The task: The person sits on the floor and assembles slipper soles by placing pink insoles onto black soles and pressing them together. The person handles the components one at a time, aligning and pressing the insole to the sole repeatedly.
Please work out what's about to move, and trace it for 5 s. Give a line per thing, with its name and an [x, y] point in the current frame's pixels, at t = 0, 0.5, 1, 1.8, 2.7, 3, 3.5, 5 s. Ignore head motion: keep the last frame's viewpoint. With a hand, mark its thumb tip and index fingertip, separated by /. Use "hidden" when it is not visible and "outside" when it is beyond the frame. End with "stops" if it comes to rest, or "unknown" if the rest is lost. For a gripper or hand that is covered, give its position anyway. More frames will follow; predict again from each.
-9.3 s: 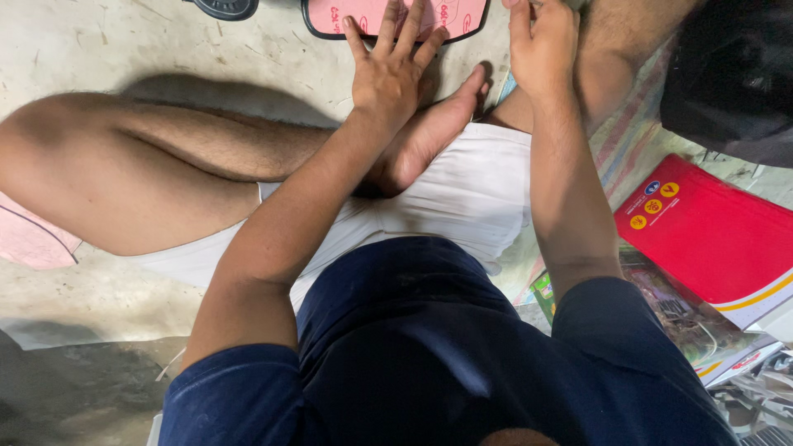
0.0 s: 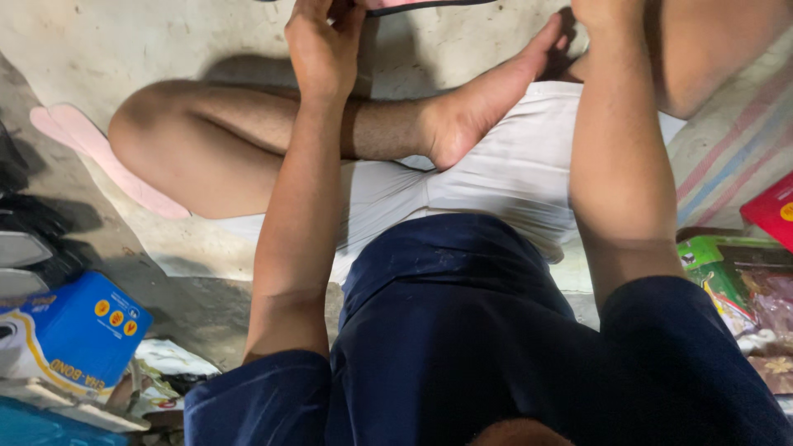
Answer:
pink insole with red print: [415, 2] outside outside outside outside outside outside outside
black slipper sole: [415, 7] [462, 4] outside outside outside [417, 6] outside [451, 1]
left hand: [358, 9]/outside [403, 28]/outside [483, 59]/outside [464, 18]/outside [460, 40]/outside [459, 39]/outside [466, 43]/outside [468, 49]/outside

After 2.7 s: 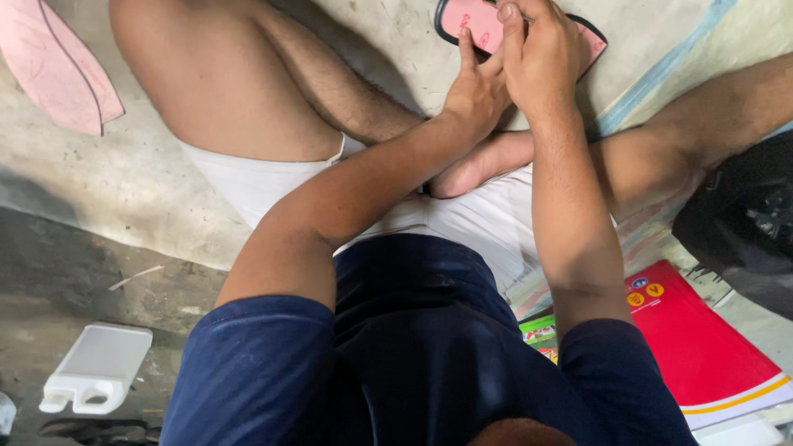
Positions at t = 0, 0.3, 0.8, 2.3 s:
pink insole with red print: [496, 27] [501, 35] [520, 44] [515, 52]
black slipper sole: [489, 50] [484, 55] [512, 66] [511, 69]
left hand: [497, 100]/[526, 65] [501, 99]/[543, 65] [505, 106]/[549, 69] [502, 111]/[549, 70]
right hand: [513, 10]/[508, 10] [557, 26]/[551, 25] [617, 48]/[605, 51] [624, 90]/[615, 93]

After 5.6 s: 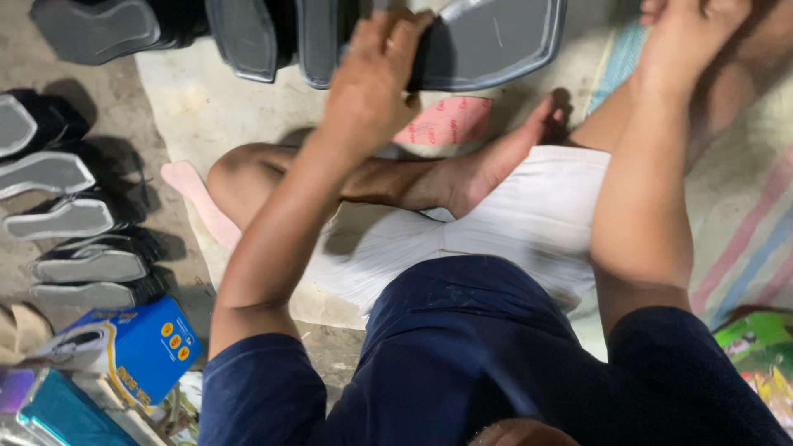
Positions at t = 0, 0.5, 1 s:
thin metal marking tool: [704, 7] outside outside

